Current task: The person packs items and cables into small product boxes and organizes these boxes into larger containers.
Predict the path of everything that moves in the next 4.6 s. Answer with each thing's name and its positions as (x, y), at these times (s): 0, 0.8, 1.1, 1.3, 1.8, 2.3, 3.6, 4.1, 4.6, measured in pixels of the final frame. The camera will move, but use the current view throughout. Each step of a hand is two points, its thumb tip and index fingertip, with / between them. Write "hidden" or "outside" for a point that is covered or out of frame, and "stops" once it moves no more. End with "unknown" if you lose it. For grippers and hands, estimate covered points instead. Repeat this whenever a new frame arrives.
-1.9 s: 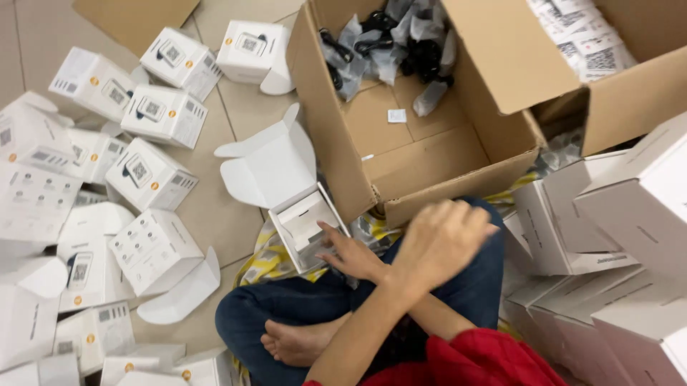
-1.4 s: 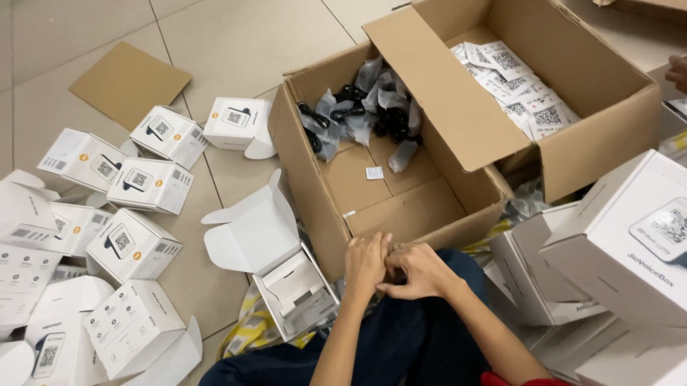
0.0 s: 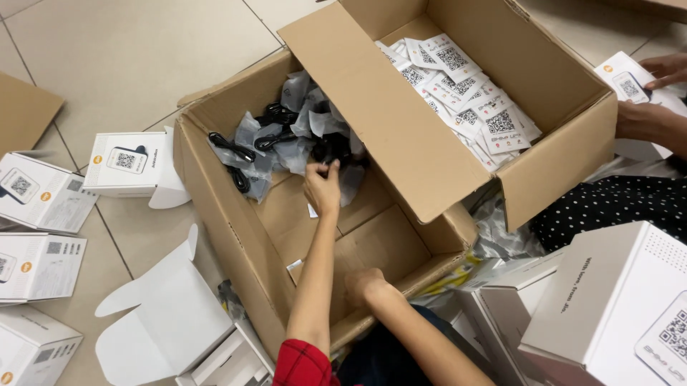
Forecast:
coiled black cable: (324, 172) (348, 210) (300, 287) outside outside outside outside outside hidden
small translucent plastic sleeve: (348, 182) (344, 202) (309, 254) (216, 382) outside outside outside outside outside
left hand: (339, 164)/(325, 168) (350, 219)/(337, 209) (314, 269)/(294, 252) outside/(221, 368) outside outside outside outside outside
right hand: (347, 299)/(355, 292) (351, 304)/(356, 294) (349, 304)/(352, 287) (334, 296)/(331, 284) outside outside outside outside outside

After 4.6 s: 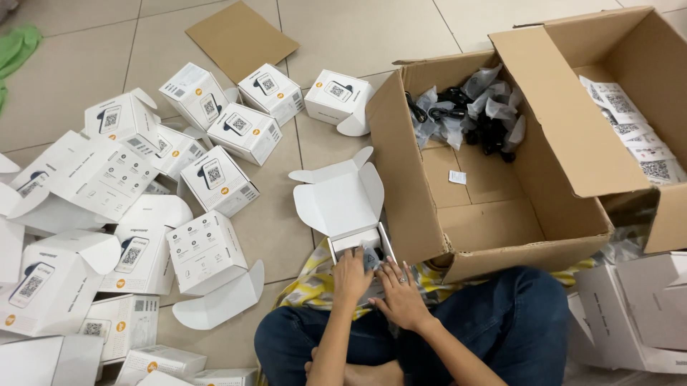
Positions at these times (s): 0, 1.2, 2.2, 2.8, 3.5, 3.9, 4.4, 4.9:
white JioVoiceBox product box: (357, 244) (355, 247) (358, 254) (359, 252) (362, 251) (360, 245) (371, 258) (373, 249)
left hand: (372, 270)/(359, 249) (366, 264)/(355, 246) (357, 250)/(359, 249) (360, 246)/(357, 236) (340, 224)/(321, 210) (353, 256)/(332, 237) (357, 265)/(343, 256) (365, 265)/(347, 257)
right hand: (371, 299)/(380, 268) (369, 301)/(376, 265) (368, 299)/(375, 265) (367, 298)/(375, 265) (367, 294)/(375, 266) (367, 293)/(374, 265) (399, 279)/(411, 259) (395, 254)/(398, 250)

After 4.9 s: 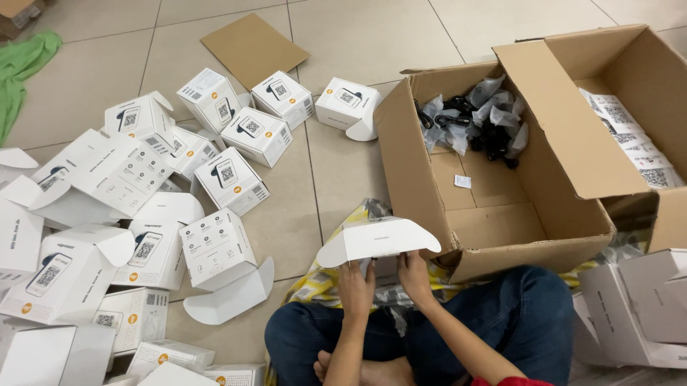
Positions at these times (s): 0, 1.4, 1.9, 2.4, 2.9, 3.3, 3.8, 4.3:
left hand: (372, 262)/(354, 255) (389, 287)/(347, 256) (388, 284)/(345, 269) (388, 282)/(345, 268) (387, 282)/(347, 266) (388, 283)/(343, 268) (385, 283)/(343, 268) (380, 283)/(344, 275)
right hand: (401, 253)/(403, 249) (383, 277)/(403, 243) (395, 275)/(404, 260) (401, 273)/(405, 274) (398, 279)/(406, 271) (396, 281)/(403, 273) stops

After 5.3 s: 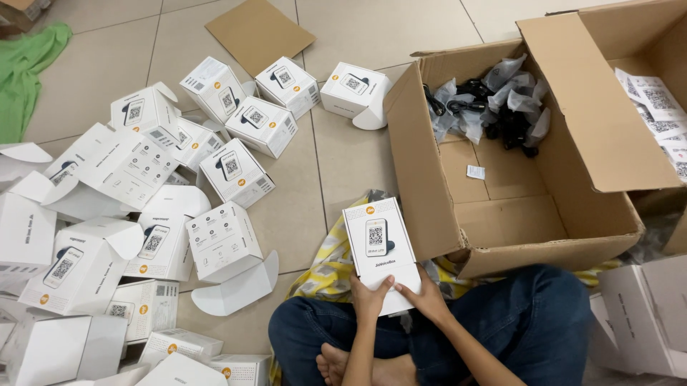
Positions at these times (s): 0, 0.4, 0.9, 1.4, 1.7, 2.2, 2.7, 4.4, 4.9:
white JioVoiceBox product box: (380, 249) (381, 247) (384, 245) (383, 244) (384, 244) (385, 245) (383, 244) (408, 215) outside
left hand: (392, 278)/(356, 268) (393, 277)/(360, 269) (396, 275)/(360, 268) (397, 273)/(362, 265) (396, 287)/(360, 264) (393, 284)/(363, 271) (395, 283)/(371, 272) (391, 256)/(379, 238) outside
right hand: (396, 285)/(412, 262) (395, 286)/(410, 261) (398, 287)/(412, 266) (405, 278)/(417, 266) (402, 284)/(413, 269) (407, 278)/(420, 267) (421, 261)/(416, 267) (404, 274)/(403, 271) unknown

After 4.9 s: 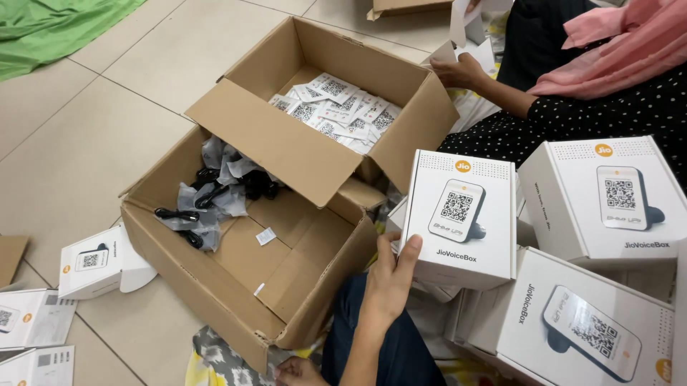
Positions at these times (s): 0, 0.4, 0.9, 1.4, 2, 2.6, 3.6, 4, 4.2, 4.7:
left hand: (413, 238)/(402, 235) (362, 288)/(359, 258) outside outside outside outside outside outside outside outside

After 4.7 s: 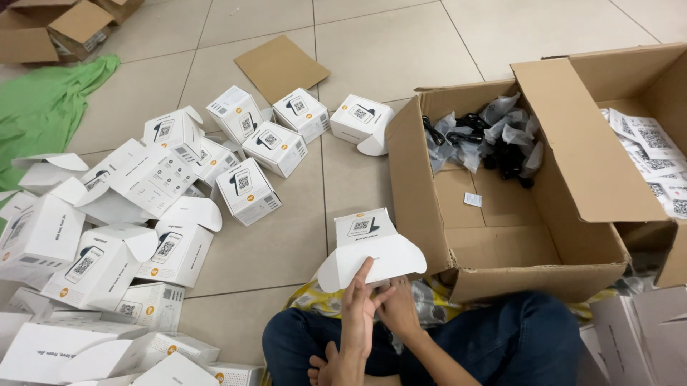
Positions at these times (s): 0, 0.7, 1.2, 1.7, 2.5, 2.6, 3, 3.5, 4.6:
white JioVoiceBox product box: (368, 244) (365, 233) (367, 240) (371, 256) (373, 266) stops
left hand: (356, 276)/(371, 259) (378, 235)/(359, 212) (373, 249)/(359, 229) (372, 286)/(364, 249) (363, 286)/(362, 283) (364, 286)/(364, 288) (374, 291)/(372, 289) (378, 294)/(373, 284) (421, 250)/(420, 244)
right hand: (374, 297)/(380, 273) (370, 288)/(373, 258) (378, 283)/(377, 256) (386, 307)/(381, 296) (385, 319)/(387, 304) (383, 322)/(387, 307) (381, 324)/(385, 309) (381, 329)/(386, 307) (435, 256)/(431, 254)

